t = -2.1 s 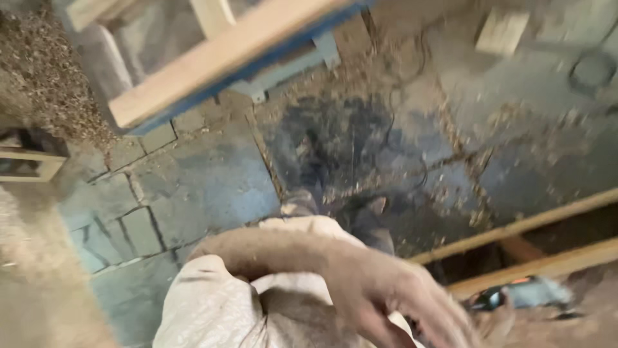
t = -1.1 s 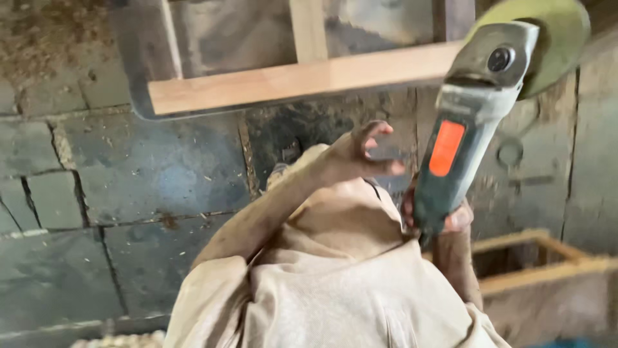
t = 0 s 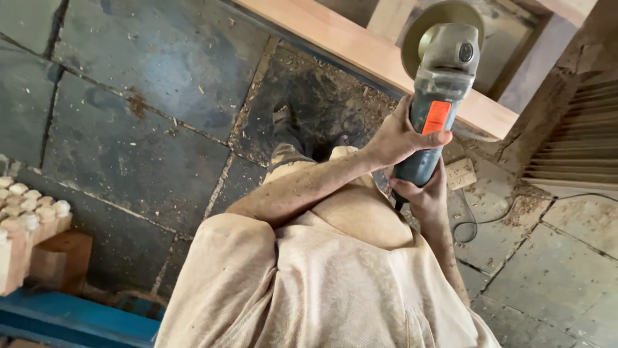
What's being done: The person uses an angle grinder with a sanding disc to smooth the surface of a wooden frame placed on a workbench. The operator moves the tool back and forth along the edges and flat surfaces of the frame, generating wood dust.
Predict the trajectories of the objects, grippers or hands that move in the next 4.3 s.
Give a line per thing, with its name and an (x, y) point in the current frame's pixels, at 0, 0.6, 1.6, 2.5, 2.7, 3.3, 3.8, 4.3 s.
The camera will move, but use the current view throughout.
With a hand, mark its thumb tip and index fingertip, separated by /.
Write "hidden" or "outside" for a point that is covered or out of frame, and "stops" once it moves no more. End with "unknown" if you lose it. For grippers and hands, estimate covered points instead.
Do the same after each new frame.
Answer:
angle grinder with orange switch and sanding disc: (439, 100) (353, 69) outside (353, 35) (349, 47) (329, 86) (325, 84) outside
left hand: (447, 137)/(432, 100) (379, 93)/(353, 76) outside (375, 50)/(353, 38) (370, 62)/(350, 49) (352, 102)/(330, 88) (349, 96)/(326, 80) outside
right hand: (394, 181)/(413, 145) (357, 144)/(356, 108) (375, 18)/(367, 20) (357, 86)/(352, 78) (354, 97)/(347, 90) (342, 136)/(336, 120) (346, 131)/(341, 114) (358, 10)/(352, 5)

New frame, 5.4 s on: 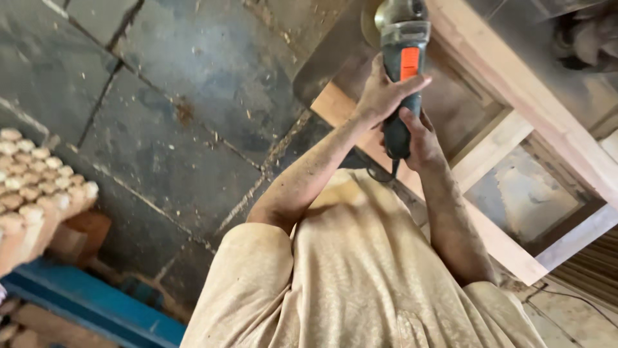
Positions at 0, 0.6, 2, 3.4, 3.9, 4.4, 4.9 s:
angle grinder with orange switch and sanding disc: (405, 60) (366, 129) (464, 220) (381, 146) (358, 139) (413, 208) (483, 263)
left hand: (427, 78)/(398, 58) (387, 147)/(362, 122) (480, 248)/(460, 212) (397, 171)/(381, 141) (375, 163)/(358, 137) (428, 236)/(412, 201) (490, 295)/(484, 254)
right hand: (406, 109)/(395, 107) (375, 176)/(366, 169) (451, 260)/(444, 242) (374, 191)/(373, 176) (359, 188)/(360, 168) (400, 250)/(397, 229) (458, 292)/(453, 274)

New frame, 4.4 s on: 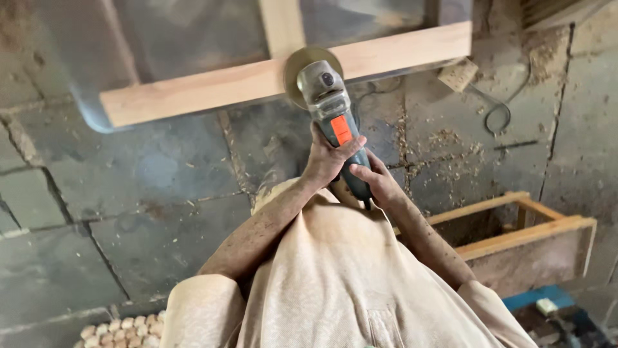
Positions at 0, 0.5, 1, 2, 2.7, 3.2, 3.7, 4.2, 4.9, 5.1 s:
angle grinder with orange switch and sanding disc: (335, 121) (448, 106) (410, 105) (347, 106) (327, 95) (285, 99) (230, 118) (297, 116) (381, 104) (410, 96)
left hand: (360, 138)/(332, 115) (470, 134)/(445, 94) (430, 117)/(417, 99) (367, 117)/(353, 99) (346, 104)/(328, 87) (301, 109)/(284, 91) (246, 121)/(232, 113) (315, 120)/(302, 105) (404, 117)/(380, 95) (433, 112)/(408, 83)
right hand: (354, 168)/(348, 146) (443, 153)/(433, 138) (407, 152)/(398, 136) (353, 153)/(345, 145) (342, 142)/(333, 137) (315, 144)/(310, 141) (265, 157)/(263, 143) (326, 156)/(319, 148) (395, 155)/(386, 145) (418, 149)/(407, 139)

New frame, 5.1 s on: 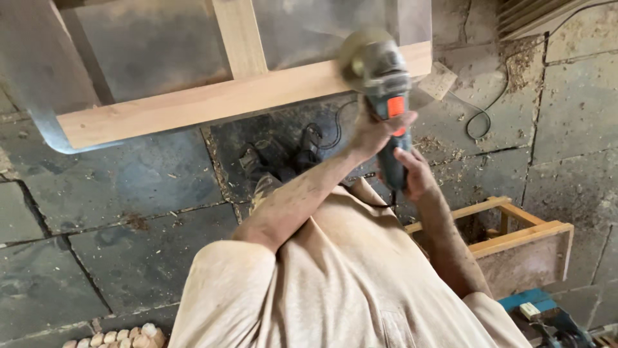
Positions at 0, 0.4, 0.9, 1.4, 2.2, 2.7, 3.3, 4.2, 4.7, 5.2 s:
angle grinder with orange switch and sanding disc: (388, 102) (404, 92) (269, 129) (196, 130) (272, 134) (316, 132) (373, 122) (280, 135) (408, 105) (407, 100)
left hand: (409, 115)/(385, 89) (426, 106)/(400, 86) (284, 133)/(276, 116) (204, 132)/(191, 126) (288, 138)/(264, 126) (335, 137)/(314, 122) (392, 140)/(377, 115) (305, 152)/(297, 134) (422, 129)/(414, 114) (422, 123)/(415, 100)
right hand: (398, 152)/(388, 144) (410, 143)/(393, 141) (303, 166)/(298, 161) (236, 164)/(236, 158) (300, 176)/(296, 156) (340, 176)/(334, 160) (373, 171)/(362, 157) (293, 178)/(289, 164) (394, 149)/(384, 138) (393, 142)/(383, 132)

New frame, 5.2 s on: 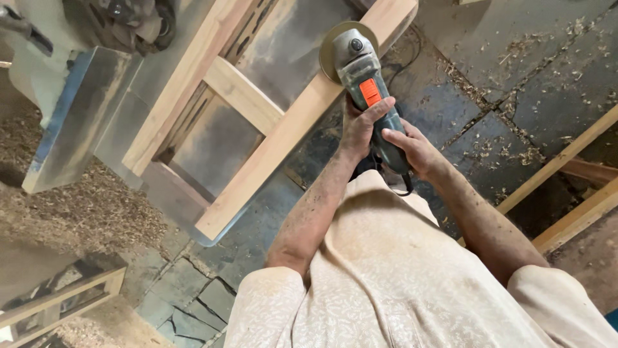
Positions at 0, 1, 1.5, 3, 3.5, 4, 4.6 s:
angle grinder with orange switch and sanding disc: (367, 89) (337, 108) (321, 115) (339, 115) (309, 68) (295, 63) (318, 81)
left hand: (389, 103)/(373, 83) (359, 117)/(342, 103) (343, 123)/(330, 115) (358, 119)/(336, 110) (327, 68)/(311, 63) (312, 65)/(293, 59) (338, 82)/(316, 77)
right hand: (386, 131)/(379, 124) (363, 143)/(358, 141) (353, 146)/(349, 144) (373, 140)/(368, 140) (342, 96)/(339, 103) (331, 93)/(329, 102) (354, 110)/(350, 118)

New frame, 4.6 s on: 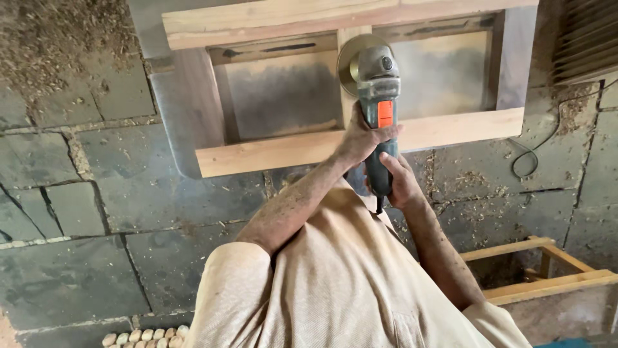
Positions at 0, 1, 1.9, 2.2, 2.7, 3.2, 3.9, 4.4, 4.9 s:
angle grinder with orange switch and sanding disc: (380, 108) (390, 139) (376, 109) (375, 122) (389, 154) (382, 115) (386, 108) (380, 131) (390, 175)
left hand: (399, 126)/(378, 103) (409, 158)/(391, 131) (397, 129)/(374, 102) (396, 141)/(374, 114) (410, 175)/(385, 146) (404, 135)/(383, 105) (406, 128)/(384, 103) (402, 152)/(381, 126) (411, 198)/(387, 169)
right hand: (385, 155)/(373, 157) (396, 183)/(385, 176) (384, 157)/(375, 158) (384, 169)/(375, 165) (399, 195)/(389, 187) (390, 164)/(380, 154) (393, 159)/(384, 153) (391, 179)/(382, 171) (398, 219)/(388, 205)

